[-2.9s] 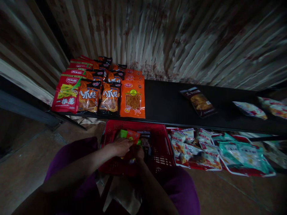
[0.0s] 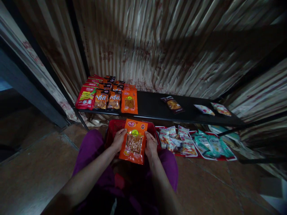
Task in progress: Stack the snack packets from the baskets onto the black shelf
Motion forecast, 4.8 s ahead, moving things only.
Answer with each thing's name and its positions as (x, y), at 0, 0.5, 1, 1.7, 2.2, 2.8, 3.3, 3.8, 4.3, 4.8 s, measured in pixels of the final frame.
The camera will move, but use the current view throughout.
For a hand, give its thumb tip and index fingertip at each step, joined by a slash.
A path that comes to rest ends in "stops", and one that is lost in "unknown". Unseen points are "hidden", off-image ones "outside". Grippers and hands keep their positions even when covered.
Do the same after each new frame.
orange snack stick packet: (134, 142) (135, 141) (134, 140) (131, 131) (133, 130) (133, 131) (134, 137) (135, 134) (128, 133) (129, 140)
left hand: (128, 129)/(128, 131) (129, 131)/(128, 130) (128, 132)/(129, 130) (125, 123)/(124, 122) (128, 137)/(130, 124) (126, 140)/(130, 125) (129, 142)/(130, 126) (133, 134)/(134, 129) (123, 129)/(126, 128) (123, 130)/(128, 132)
right hand: (145, 132)/(144, 132) (146, 130)/(146, 129) (145, 129)/(145, 128) (139, 140)/(141, 133) (140, 140)/(144, 132) (141, 140)/(142, 132) (145, 134)/(144, 131) (136, 135)/(137, 130) (126, 139)/(124, 132) (142, 132)/(142, 129)

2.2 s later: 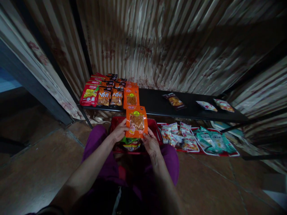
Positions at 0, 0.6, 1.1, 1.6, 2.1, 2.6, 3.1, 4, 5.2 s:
orange snack stick packet: (136, 122) (136, 123) (137, 128) (138, 125) (132, 125) (133, 132) (134, 134) (133, 129) (134, 123)
left hand: (131, 131)/(133, 119) (129, 134)/(133, 120) (132, 136)/(132, 121) (136, 128)/(136, 123) (126, 123)/(129, 124) (126, 125)/(131, 127) (126, 126)/(132, 128) (127, 125)/(129, 126) (131, 130)/(131, 125)
right hand: (143, 134)/(146, 127) (144, 134)/(145, 127) (147, 129)/(147, 126) (139, 129)/(140, 124) (129, 133)/(127, 127) (144, 126)/(145, 124) (144, 127)/(144, 127) (142, 129)/(141, 128) (141, 131)/(141, 128)

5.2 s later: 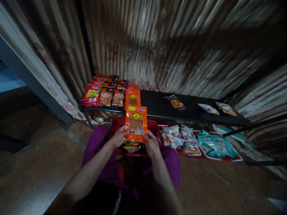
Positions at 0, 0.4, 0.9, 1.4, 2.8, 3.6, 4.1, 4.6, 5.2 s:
orange snack stick packet: (136, 124) (137, 124) (137, 123) (142, 123) (138, 131) (138, 106) (136, 103) stops
left hand: (133, 132)/(133, 127) (134, 131)/(134, 126) (136, 133)/(136, 126) (141, 142)/(141, 129) (133, 132)/(132, 132) (130, 107)/(131, 103) (130, 105)/(131, 100) (131, 105)/(133, 102) (132, 107)/(133, 103)
right hand: (142, 133)/(143, 129) (144, 132)/(145, 127) (144, 133)/(142, 124) (139, 132)/(140, 127) (142, 135)/(143, 133) (140, 106)/(142, 104) (138, 101)/(140, 98) (139, 102)/(142, 98) (138, 103)/(139, 99)

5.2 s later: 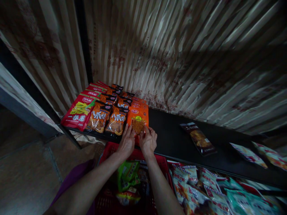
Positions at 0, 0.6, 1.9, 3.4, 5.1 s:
left hand: (133, 137)/(136, 131) (135, 142)/(138, 132) (134, 142)/(137, 129) (127, 191)/(132, 191) (123, 179)/(125, 173)
right hand: (143, 132)/(145, 126) (141, 130)/(142, 123) (139, 127)/(140, 121) unknown

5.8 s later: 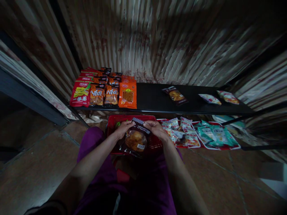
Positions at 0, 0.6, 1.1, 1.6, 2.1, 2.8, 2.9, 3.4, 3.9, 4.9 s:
dark brown snack packet with checkered top: (135, 138) (135, 138) (137, 139) (139, 135) (138, 126) (138, 124) (138, 124) (139, 125) (144, 129) (136, 140)
left hand: (136, 123)/(136, 125) (131, 120)/(131, 123) (132, 120)/(132, 123) (134, 127)/(134, 128) (131, 118)/(131, 120) (136, 137)/(134, 121) (136, 137)/(134, 121) (138, 141)/(135, 123) (143, 149)/(143, 132) (132, 125)/(132, 127)
right hand: (144, 124)/(142, 125) (148, 126)/(147, 128) (151, 126)/(149, 128) (153, 123)/(151, 124) (145, 141)/(145, 134) (146, 135)/(151, 127) (146, 135)/(151, 125) (141, 135)/(142, 125) (147, 135)/(146, 128) (150, 131)/(150, 131)

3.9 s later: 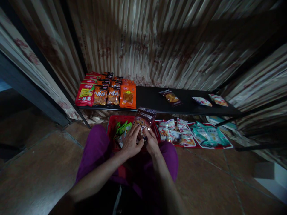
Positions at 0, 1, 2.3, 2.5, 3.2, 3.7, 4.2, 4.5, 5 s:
dark brown snack packet with checkered top: (143, 124) (136, 133) (136, 124) stops
left hand: (143, 140)/(142, 126) (133, 120)/(132, 122) (132, 117)/(132, 118) (133, 120)/(133, 121) (132, 120)/(132, 121) (131, 120)/(131, 122) (129, 121)/(130, 123) (130, 120)/(129, 121) (129, 118)/(127, 122)
right hand: (146, 128)/(145, 124) (148, 125)/(148, 125) (143, 134)/(144, 130) stops

